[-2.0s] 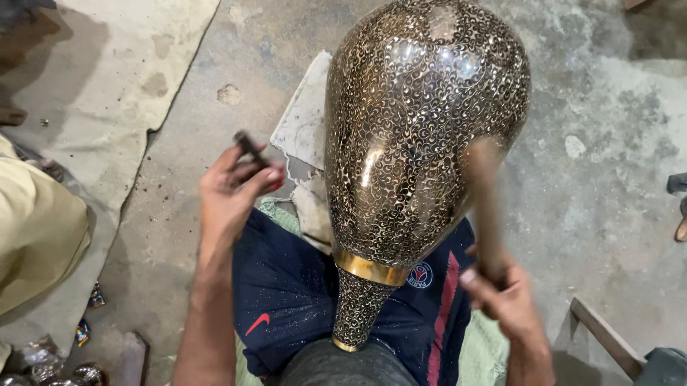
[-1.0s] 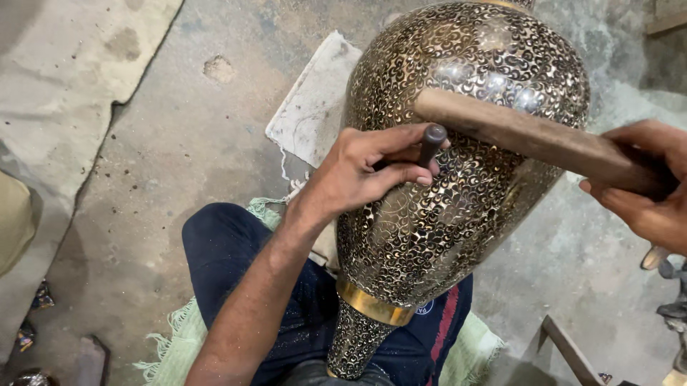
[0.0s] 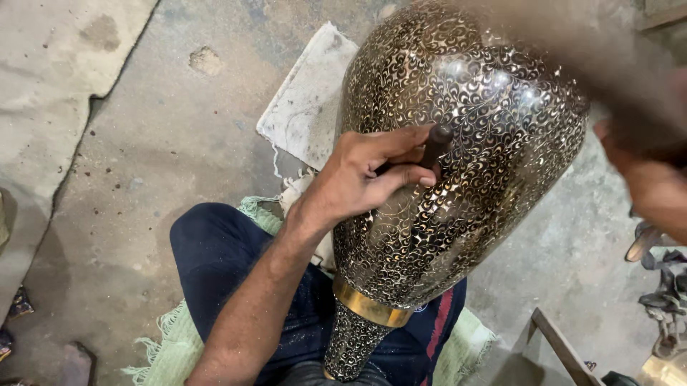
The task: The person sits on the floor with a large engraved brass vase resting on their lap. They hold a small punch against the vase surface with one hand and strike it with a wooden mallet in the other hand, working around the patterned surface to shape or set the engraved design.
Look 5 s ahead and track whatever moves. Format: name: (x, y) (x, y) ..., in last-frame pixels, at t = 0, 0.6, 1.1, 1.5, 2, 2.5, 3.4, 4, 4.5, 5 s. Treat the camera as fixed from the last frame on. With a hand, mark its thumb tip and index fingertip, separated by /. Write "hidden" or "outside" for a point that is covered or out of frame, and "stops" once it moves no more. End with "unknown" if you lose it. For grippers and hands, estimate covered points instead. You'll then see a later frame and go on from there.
large engraved brass vase: (449, 159) (444, 162) (441, 163) (441, 162) (442, 163) (441, 165) (442, 166) (445, 167) stops
small dark metal punch: (435, 147) (430, 150) (426, 151) (428, 149) (431, 150) (433, 152) (442, 161) (448, 165) (451, 170) (450, 178)
wooden stick mallet: (585, 64) (510, 126) (597, 89) (504, 120) (476, 105) (506, 89) (577, 121) (654, 160) (607, 186) (586, 203)
left hand: (439, 172)/(443, 131) (426, 170)/(436, 133) (421, 175)/(425, 143) (422, 169)/(429, 140) (429, 172)/(436, 137) (428, 175)/(439, 139) (432, 173)/(454, 152) (437, 184)/(465, 155) (445, 185)/(477, 163) (432, 173)/(469, 176)
right hand: (607, 155)/(611, 142) (590, 164)/(584, 140) (550, 147)/(557, 132) (545, 134)/(553, 133) (567, 140)/(567, 133) (543, 151)/(554, 148) (577, 180)/(580, 171) (569, 196)/(580, 189) (596, 199)/(613, 181) (631, 211)/(627, 209)

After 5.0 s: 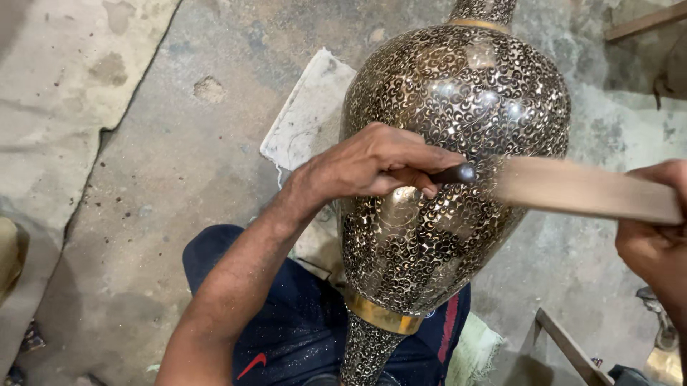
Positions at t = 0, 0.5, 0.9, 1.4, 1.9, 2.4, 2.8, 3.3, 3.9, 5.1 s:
large engraved brass vase: (443, 172) (443, 177) (445, 185) (442, 170) (487, 187) (488, 183) (485, 184) stops
small dark metal punch: (451, 175) (440, 179) (442, 178) (355, 112) (395, 122) (559, 189) (544, 207) (536, 211) (542, 213) (546, 219)
wooden stick mallet: (590, 191) (564, 191) (547, 178) (565, 143) (533, 290) (486, 244) (496, 239) (524, 200) (624, 216) (624, 238)
left hand: (430, 172)/(471, 170) (424, 168)/(481, 167) (439, 182)/(466, 172) (371, 136)/(369, 106) (408, 160)/(408, 115) (537, 209)/(562, 176) (527, 221)/(549, 201) (513, 218)/(544, 203) (515, 219)/(553, 202) (519, 229)/(553, 205)
right hand: (638, 195)/(633, 193) (629, 207)/(624, 195) (608, 204)/(615, 199) (575, 204)/(589, 195) (461, 286)/(476, 281) (472, 286)/(467, 274) (475, 286)/(482, 271) (528, 255)/(526, 243) (575, 239)/(581, 243) (567, 243)/(578, 243)

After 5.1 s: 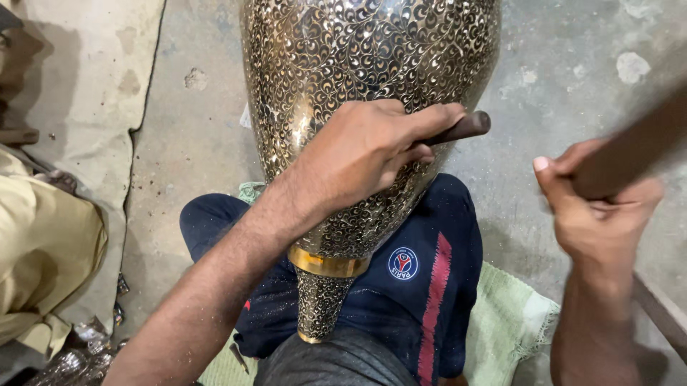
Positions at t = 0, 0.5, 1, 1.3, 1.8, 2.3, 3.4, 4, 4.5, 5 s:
large engraved brass vase: (360, 102) (359, 104) (360, 106) (358, 108) (356, 109) (357, 115) (357, 121) (357, 133) (358, 131) (363, 130)
small dark metal punch: (457, 130) (450, 134) (459, 132) (461, 128) (449, 133) (442, 133) (429, 129) (409, 139) (400, 137) (401, 137)
wooden stick mallet: (639, 145) (517, 123) (631, 131) (583, 141) (536, 115) (528, 123) (526, 115) (490, 97) (462, 99) (487, 99)
left hand: (427, 150)/(458, 107) (423, 140)/(459, 104) (430, 149)/(462, 110) (428, 143)/(465, 104) (432, 153)/(462, 115) (406, 152)/(436, 109) (410, 155)/(426, 113) (395, 162)/(393, 126) (389, 160)/(389, 129) (380, 163)/(392, 127)
right hand: (548, 166)/(563, 164) (544, 164)/(554, 176) (536, 171)/(553, 177) (545, 174)/(562, 176) (539, 176)/(555, 166) (551, 161)/(566, 173) (560, 175)/(571, 163) (542, 164)/(547, 145) (557, 130)/(567, 125) (541, 141)/(549, 144)

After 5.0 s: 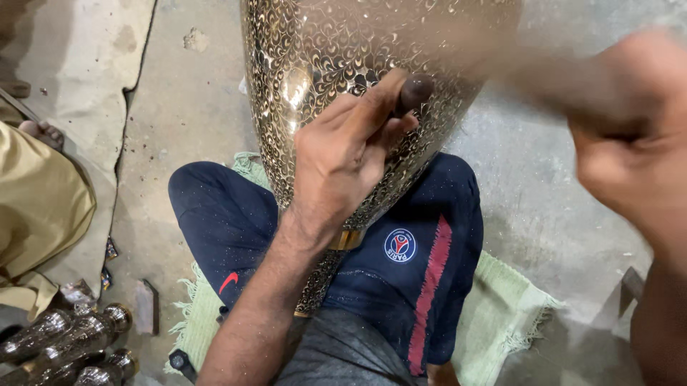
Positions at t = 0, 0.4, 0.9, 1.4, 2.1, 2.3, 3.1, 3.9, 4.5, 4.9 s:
small dark metal punch: (411, 94) (403, 106) (412, 90) (403, 101) (408, 91) (409, 92) (400, 104) (394, 105) (424, 101) (417, 96)
wooden stick mallet: (510, 59) (457, 75) (628, 62) (443, 62) (625, 59) (650, 66) (460, 70) (460, 71) (492, 63) (627, 85)
left hand: (386, 124)/(403, 80) (404, 114)/(404, 88) (398, 119)/(405, 76) (379, 126)/(400, 75) (403, 114)/(407, 72) (401, 118)/(408, 80) (394, 123)/(393, 84) (389, 126)/(390, 90) (397, 118)/(415, 78) (384, 123)/(412, 78)
right hand: (565, 108)/(575, 112) (556, 110)/(554, 92) (541, 102)/(559, 103) (539, 109)/(553, 123) (566, 104)/(565, 86) (577, 115)/(576, 92) (568, 116)/(573, 109) (573, 127)/(573, 102) (542, 119)/(561, 104) (558, 114)/(579, 128)

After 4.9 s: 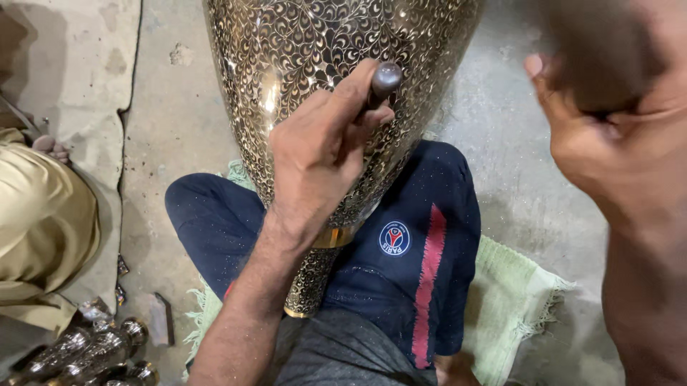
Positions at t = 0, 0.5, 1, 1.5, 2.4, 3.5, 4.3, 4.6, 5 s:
large engraved brass vase: (338, 86) (336, 84) (333, 81) (329, 75) (324, 55) (330, 66) (331, 63) stops
small dark metal punch: (382, 84) (388, 82) (397, 84) (405, 88) (389, 58) (439, 91) (445, 93) stops
wooden stick mallet: (599, 48) (496, 57) (611, 50) (617, 74) (546, 172) (504, 82) (573, 135) (514, 84) (534, 102)
left hand: (355, 115)/(373, 65) (360, 111)/(372, 63) (374, 108)/(389, 63) (380, 109)/(400, 64) (382, 98)/(397, 35) (418, 113)/(439, 74) (418, 115)/(442, 77) (418, 111)/(444, 69) (418, 112)/(451, 69)
right hand: (532, 87)/(555, 99) (536, 91)/(546, 97) (571, 102)/(579, 94) (599, 117)/(605, 112) (452, 192)/(470, 186) (520, 147)/(534, 146) (531, 148)/(545, 142) (524, 141)/(537, 145) (523, 141)/(540, 151)

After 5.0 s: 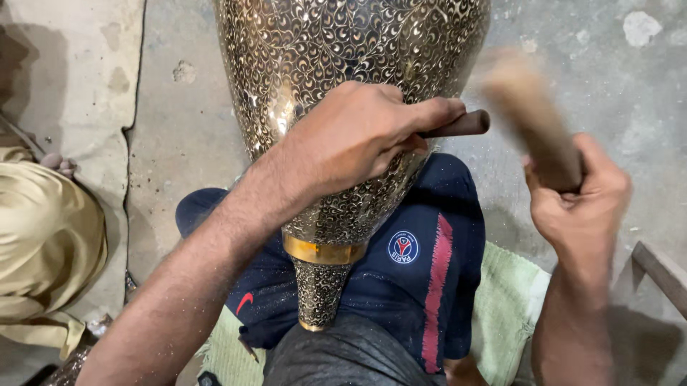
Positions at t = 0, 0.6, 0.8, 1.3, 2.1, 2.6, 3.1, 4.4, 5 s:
small dark metal punch: (457, 124) (454, 110) (461, 112) (458, 119) (461, 119) (459, 117) (453, 119) stops
wooden stick mallet: (534, 123) (537, 132) (510, 114) (522, 102) (589, 131) (517, 128) (639, 135) (506, 124) (637, 125)
left hand: (429, 141)/(461, 103) (437, 132)/(468, 96) (433, 131)/(467, 94) (430, 136)/(458, 98) (437, 137)/(461, 101) (425, 125)/(457, 99) (424, 133)/(453, 100) (419, 136)/(444, 103) (425, 133)/(447, 96)
right hand: (524, 159)/(541, 170) (526, 180)/(538, 173) (496, 179)/(508, 171) (520, 158)/(530, 154) (532, 156)/(549, 161) (528, 157)/(542, 148) (527, 158)/(547, 156) (529, 155)/(547, 145) (526, 153)/(538, 162)

